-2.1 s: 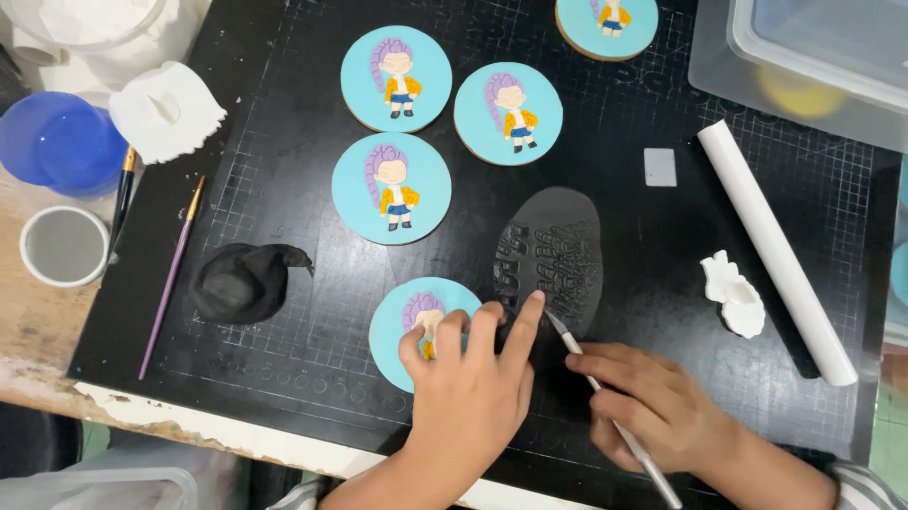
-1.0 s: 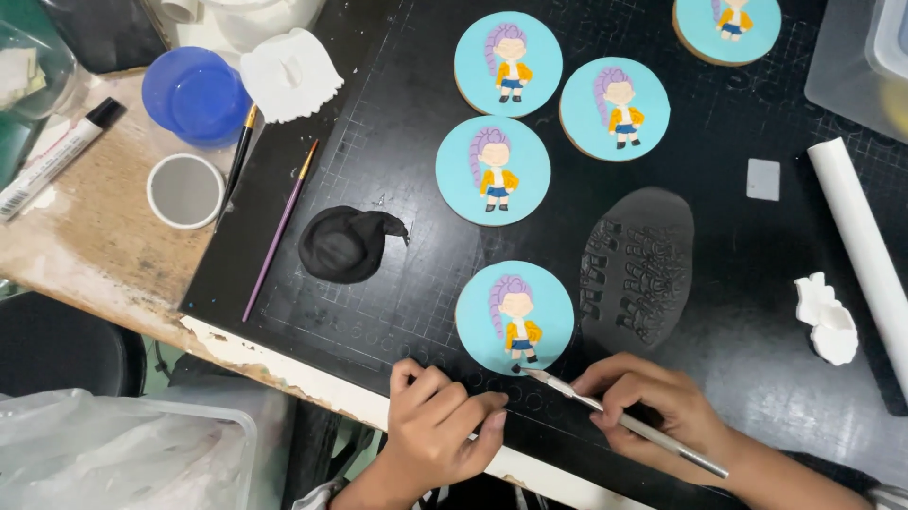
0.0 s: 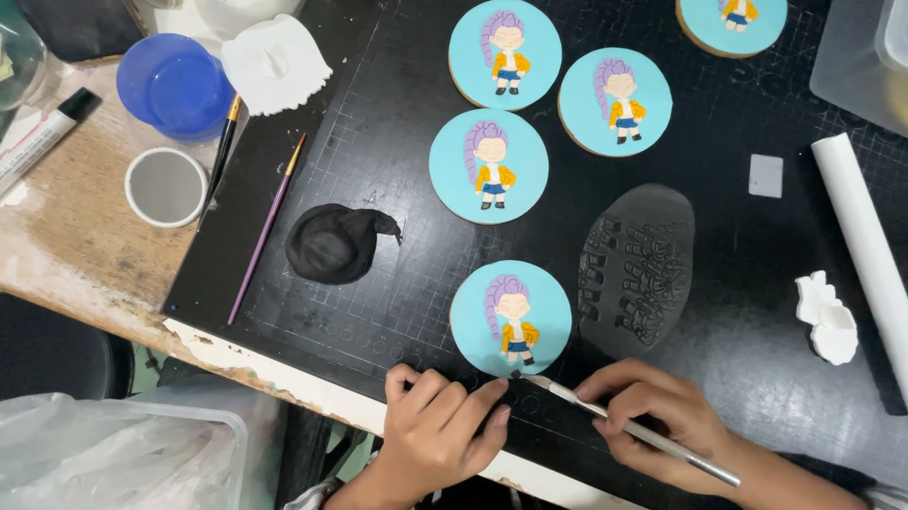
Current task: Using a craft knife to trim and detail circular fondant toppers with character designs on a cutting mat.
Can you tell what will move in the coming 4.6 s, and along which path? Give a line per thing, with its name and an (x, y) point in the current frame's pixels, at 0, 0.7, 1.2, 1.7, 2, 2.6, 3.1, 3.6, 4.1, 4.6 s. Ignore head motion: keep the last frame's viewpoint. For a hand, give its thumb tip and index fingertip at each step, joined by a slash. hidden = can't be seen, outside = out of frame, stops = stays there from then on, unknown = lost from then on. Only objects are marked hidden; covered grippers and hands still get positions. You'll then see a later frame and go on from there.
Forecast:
silver craft knife: (629, 428) (619, 466) (617, 471) (625, 476) (640, 483) (648, 474) (629, 482) stops
left hand: (503, 405)/(500, 384) (545, 425)/(540, 398) (547, 415)/(547, 391) (542, 414)/(556, 391) (545, 416)/(556, 392) (559, 430)/(564, 387) (566, 437)/(558, 394) (564, 435)/(546, 392) stops
right hand: (604, 426)/(607, 429) (616, 502)/(610, 471) (610, 491)/(609, 476) (608, 477)/(620, 482) (632, 484)/(623, 485) (636, 479)/(621, 472) (610, 483)/(608, 465) (608, 477)/(608, 462) stops

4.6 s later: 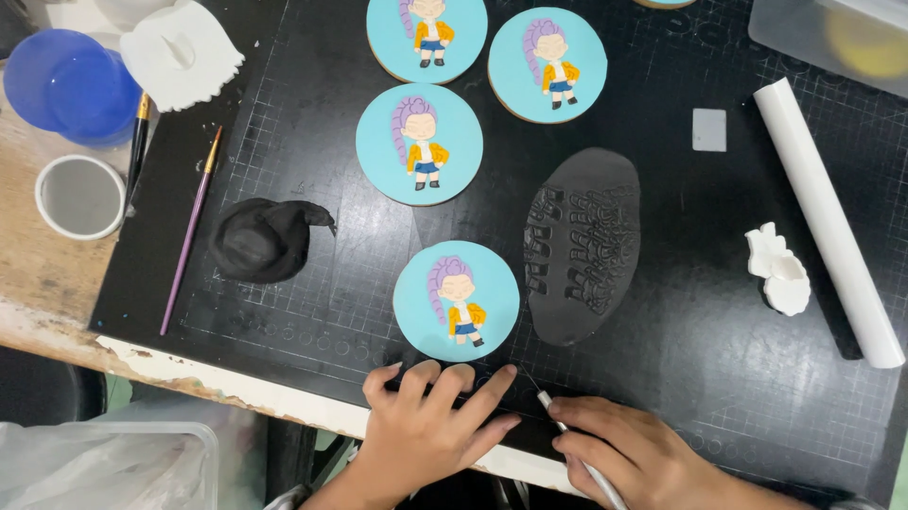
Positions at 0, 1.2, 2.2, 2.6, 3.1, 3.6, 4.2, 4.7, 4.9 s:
silver craft knife: (583, 453) (632, 495) (608, 459) (642, 383) (641, 369) (633, 374) (644, 371) (643, 379) (638, 379)
left hand: (520, 412)/(504, 370) (512, 450)/(508, 454) (475, 424)/(476, 435) (479, 420)/(485, 426) (481, 414)/(484, 426) stops
right hand: (564, 453)/(561, 437) outside (577, 448)/(579, 448) (613, 396)/(640, 372) (614, 378)/(643, 365) (605, 384)/(634, 369) (615, 379)/(644, 367) (614, 383)/(644, 372) (611, 385)/(638, 372)

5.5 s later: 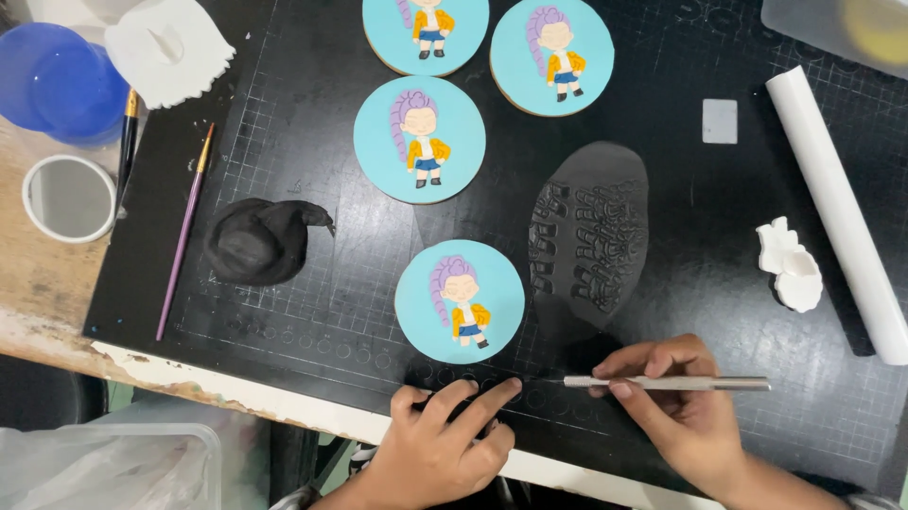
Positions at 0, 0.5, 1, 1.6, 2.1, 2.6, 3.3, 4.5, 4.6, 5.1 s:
silver craft knife: (651, 382) (644, 390) (654, 384) (651, 384) (653, 383) (651, 386) (651, 395) (647, 413) (657, 405) (645, 400)
right hand: (623, 387)/(651, 373) (616, 397)/(645, 380) (623, 389)/(653, 378) (621, 388)/(650, 376) (624, 386)/(652, 374) (624, 389)/(651, 379) (626, 399)/(651, 387) (618, 416)/(642, 408) (627, 405)/(653, 398) (621, 402)/(644, 395)

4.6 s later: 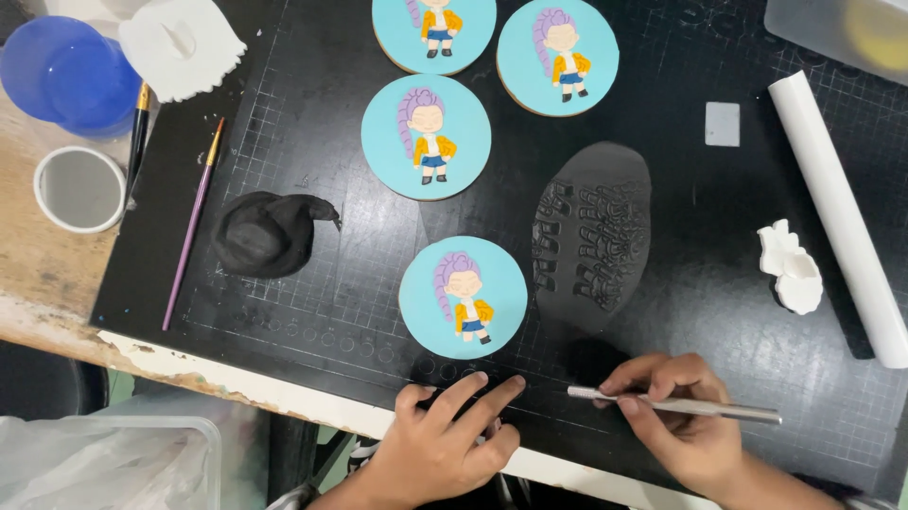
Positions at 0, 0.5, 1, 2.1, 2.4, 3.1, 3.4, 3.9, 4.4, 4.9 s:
silver craft knife: (658, 402) (647, 397) (655, 397) (647, 398) (652, 433) (638, 454) (638, 449) (635, 451) (630, 457) (632, 461)
left hand: (485, 419)/(501, 435) (496, 427)/(498, 445) (483, 417)/(492, 438) (481, 416)/(492, 439) (478, 419)/(492, 436) (486, 419)/(492, 434) (480, 422)/(481, 435) (479, 426)/(485, 442) (499, 422)/(504, 394) (494, 415)/(509, 390)
right hand: (629, 402)/(655, 395) (622, 398)/(646, 392) (632, 396)/(654, 392) (625, 400)/(647, 396) (606, 434)/(639, 427) (591, 442)/(620, 448) (596, 438)/(624, 448) (595, 437)/(621, 448) (592, 447)/(613, 457) (594, 450)/(617, 456)

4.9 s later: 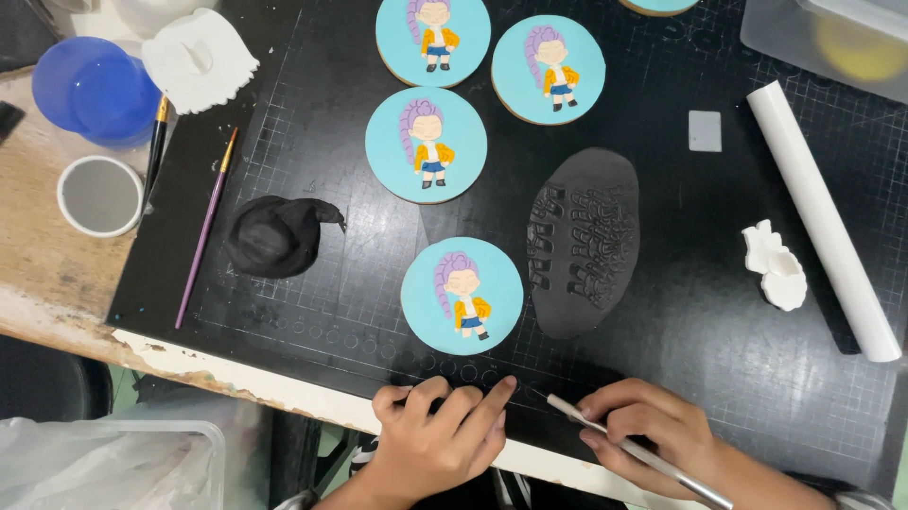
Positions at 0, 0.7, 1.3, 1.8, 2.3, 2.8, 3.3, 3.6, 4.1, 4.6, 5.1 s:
silver craft knife: (627, 448) (625, 435) (577, 454) (610, 451) (715, 436) (717, 348) (740, 332) (722, 280) (704, 269) (704, 247) (703, 189)
left hand: (494, 405)/(507, 380) (496, 407)/(496, 386) (494, 408)/(502, 380) (520, 387)/(509, 366) (552, 392)/(532, 384) (552, 364)/(578, 330) (575, 395)/(574, 352) (566, 392)/(568, 363) (564, 440)/(578, 434) (570, 438)/(573, 436) (563, 437)/(569, 438)
right hand: (591, 438)/(612, 443) (606, 443)/(601, 425) (563, 457)/(577, 465) (593, 444)/(607, 461) (688, 434)/(710, 438) (688, 338)/(709, 342) (707, 323)/(722, 319) (660, 273)/(687, 260) (647, 250)/(669, 248) (639, 250)/(660, 234) (643, 205)/(665, 192)

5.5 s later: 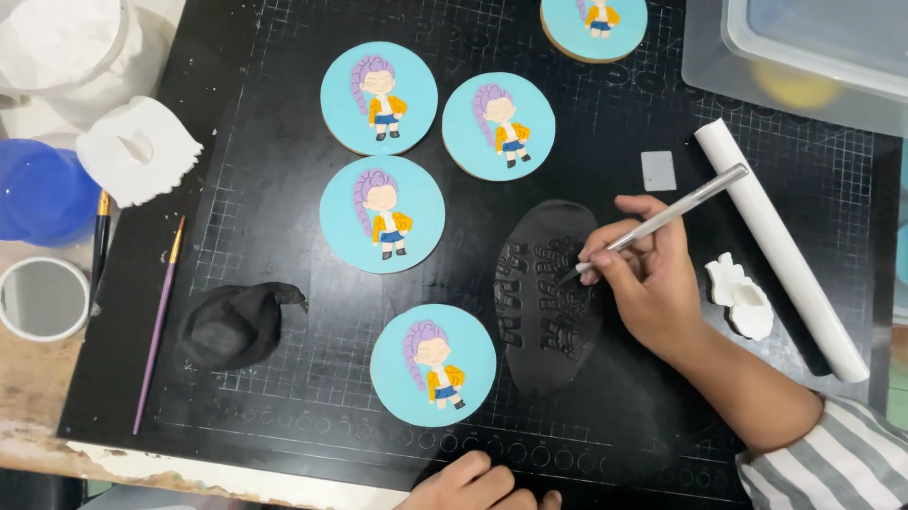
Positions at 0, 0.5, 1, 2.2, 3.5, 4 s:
silver craft knife: (653, 224) (641, 236) (637, 235) (635, 231) (665, 274) (649, 270)
left hand: (549, 498)/(552, 498) (549, 492)/(551, 496) (547, 493)/(551, 495) (547, 492)/(549, 497) (553, 487)/(533, 507) (553, 494)/(533, 505)
right hand: (597, 252)/(618, 208) (589, 262)/(601, 239) (585, 263)/(596, 236) (584, 259)/(595, 234) (595, 270)/(637, 274) (579, 272)/(619, 271)

